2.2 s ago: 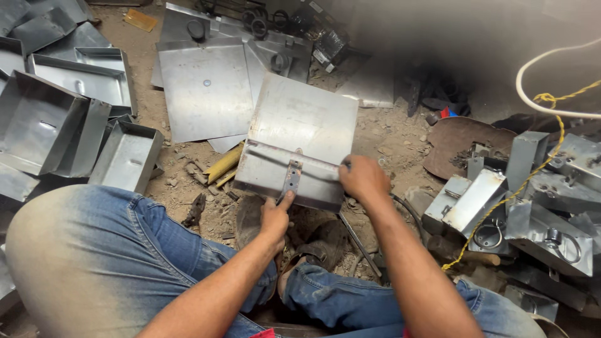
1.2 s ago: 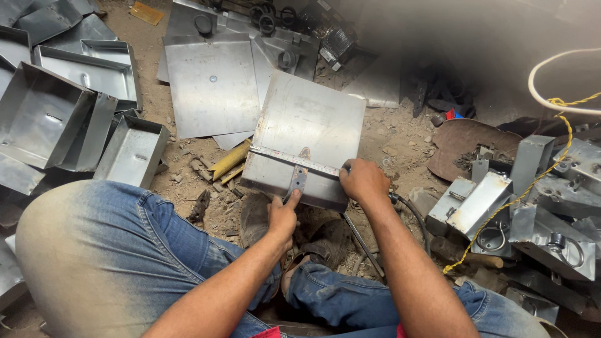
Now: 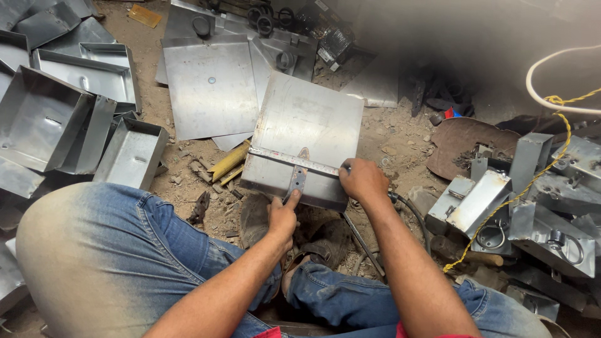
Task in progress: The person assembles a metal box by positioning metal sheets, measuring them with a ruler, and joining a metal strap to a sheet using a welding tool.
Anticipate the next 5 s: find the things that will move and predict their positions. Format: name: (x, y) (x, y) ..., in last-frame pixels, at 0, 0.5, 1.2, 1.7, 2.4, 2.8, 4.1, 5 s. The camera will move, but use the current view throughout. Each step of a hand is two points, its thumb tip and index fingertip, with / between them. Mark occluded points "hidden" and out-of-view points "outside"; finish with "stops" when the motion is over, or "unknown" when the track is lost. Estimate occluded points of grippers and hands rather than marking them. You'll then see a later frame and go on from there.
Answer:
blue and white tape measure: (348, 169) (413, 188) (403, 191) stops
right hand: (340, 172)/(343, 171) (401, 186)/(404, 180) (391, 192)/(394, 185) stops

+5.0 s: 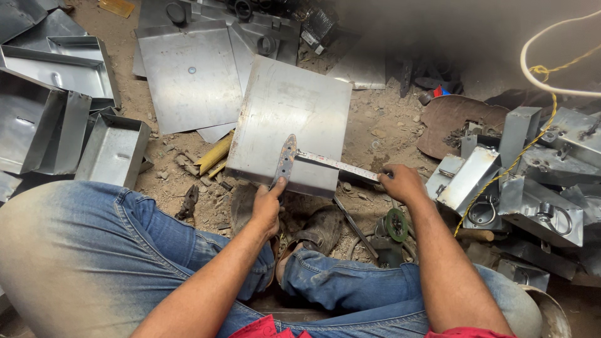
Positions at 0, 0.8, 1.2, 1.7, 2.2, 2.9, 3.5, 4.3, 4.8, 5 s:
blue and white tape measure: (389, 175) (388, 175) (398, 174) (350, 208) (348, 228) stops
welding electrode holder with rod: (359, 179) (359, 179) (359, 179) (359, 179) (352, 171) (460, 135) (405, 147) (401, 148) stops
right hand: (379, 177)/(382, 171) (380, 177)/(381, 172) (387, 167)/(386, 166) (343, 194)/(348, 197) (352, 182)/(350, 163) (445, 151)/(449, 137) (389, 171)/(397, 166) (388, 173)/(394, 165) (387, 175)/(394, 168) (385, 179)/(393, 173)

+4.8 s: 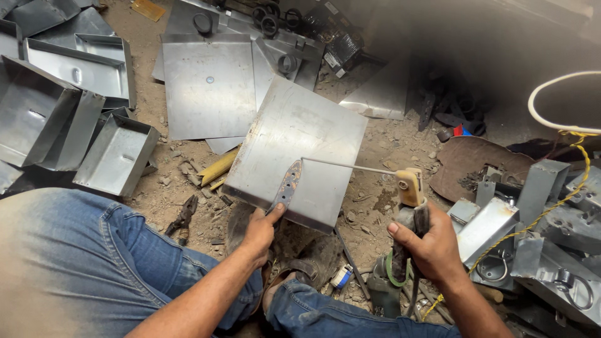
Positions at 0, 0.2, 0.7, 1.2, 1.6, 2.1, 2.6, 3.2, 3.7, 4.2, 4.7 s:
left hand: (281, 205)/(281, 204) (281, 205)/(281, 204) (280, 206)/(278, 203) (278, 204)/(275, 199) (275, 203)/(272, 197) (275, 203)/(274, 197) (274, 203)/(264, 208) (276, 203)/(277, 200) (278, 204)/(276, 199) (276, 207)/(274, 205) (277, 204)/(265, 212)

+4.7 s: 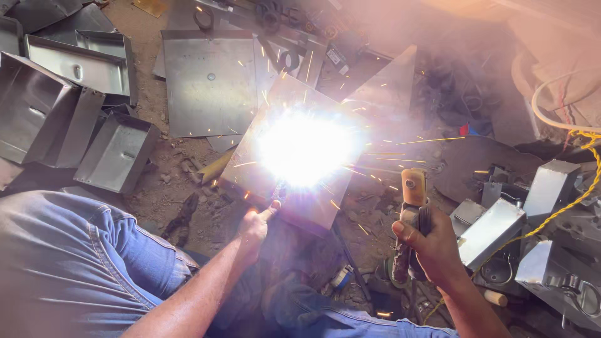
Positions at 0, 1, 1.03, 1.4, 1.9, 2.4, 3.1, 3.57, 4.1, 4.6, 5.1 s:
welding electrode holder with rod: (412, 210) (412, 213) (412, 213) (411, 212) (412, 213) (416, 219) (421, 221) (377, 197) (351, 188) (357, 200) (357, 200)
left hand: (277, 202)/(265, 210) (276, 203)/(275, 197) (276, 204)/(273, 198) (275, 203)/(276, 203) (278, 202)/(269, 210) (278, 203)/(278, 197) (275, 202)/(274, 198) (271, 205)/(268, 199) (263, 206)/(264, 199) (266, 206)/(265, 204) (268, 206)/(268, 205)
right hand: (394, 226)/(404, 226) (395, 228)/(403, 224) (395, 228)/(403, 223) (395, 229)/(403, 228) (395, 228)/(406, 223) (396, 234)/(406, 230) (395, 227)/(409, 220) (370, 209)/(386, 192) (355, 195)/(358, 180) (343, 236)/(344, 219) (336, 272)/(343, 249)

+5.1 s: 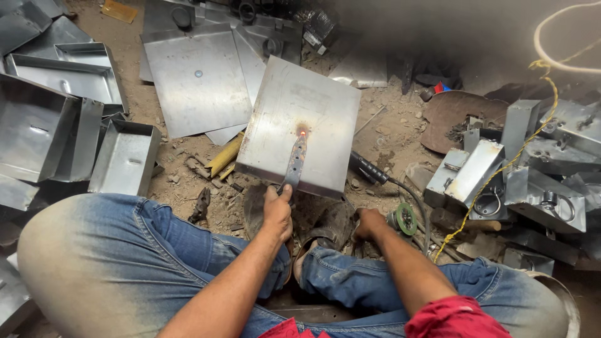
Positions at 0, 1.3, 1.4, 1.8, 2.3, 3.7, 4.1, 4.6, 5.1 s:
blue and white tape measure: hidden (336, 215) (339, 215) (389, 199) (390, 201) (288, 210) (157, 151) (160, 152) (168, 154)
left hand: (288, 185)/(287, 185) (326, 220)/(328, 204) (323, 216)/(326, 202) (282, 173)/(281, 156) (283, 181)/(241, 134) (282, 161)/(290, 173) (207, 144)/(203, 144) (210, 149)/(206, 148) (214, 149)/(209, 149)
right hand: (356, 237)/(357, 217) (334, 220)/(329, 206) (336, 224)/(330, 205) (381, 207)/(378, 196) (382, 203)/(384, 195) (307, 195)/(299, 196) (356, 197)/(356, 187) (344, 196)/(354, 183) (342, 195)/(353, 184)

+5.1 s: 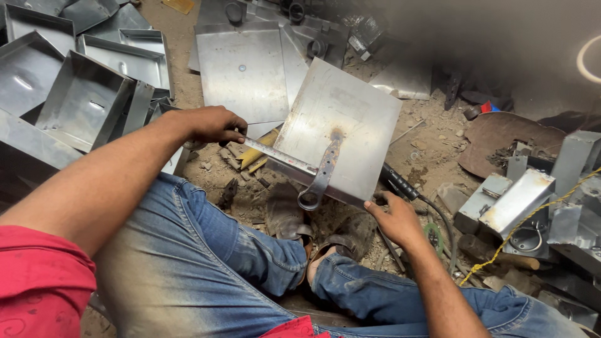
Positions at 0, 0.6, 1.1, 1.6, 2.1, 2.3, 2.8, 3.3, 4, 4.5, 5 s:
blue and white tape measure: (200, 141) (201, 143) (260, 181) (206, 115) (212, 119) (215, 121) (213, 125) (211, 121) (434, 199) (428, 197) (429, 199)
left hand: (244, 142)/(239, 141) (245, 141)/(240, 140) (292, 129)/(291, 133) (250, 118)/(247, 117) (255, 119)/(252, 119) (256, 120)/(253, 120) (255, 121)/(254, 121) (255, 115)/(253, 117) (375, 197)/(372, 194) (316, 241)/(311, 221) (323, 250)/(318, 228)
right hand: (365, 205)/(377, 195) (367, 203)/(378, 195) (322, 206)/(329, 173) (363, 199)/(380, 176) (361, 197)/(377, 175) (362, 197)/(378, 175) (361, 196)/(377, 175) (363, 193)/(383, 170) (418, 203)/(417, 198) (418, 198)/(424, 197) (418, 199)/(423, 199)

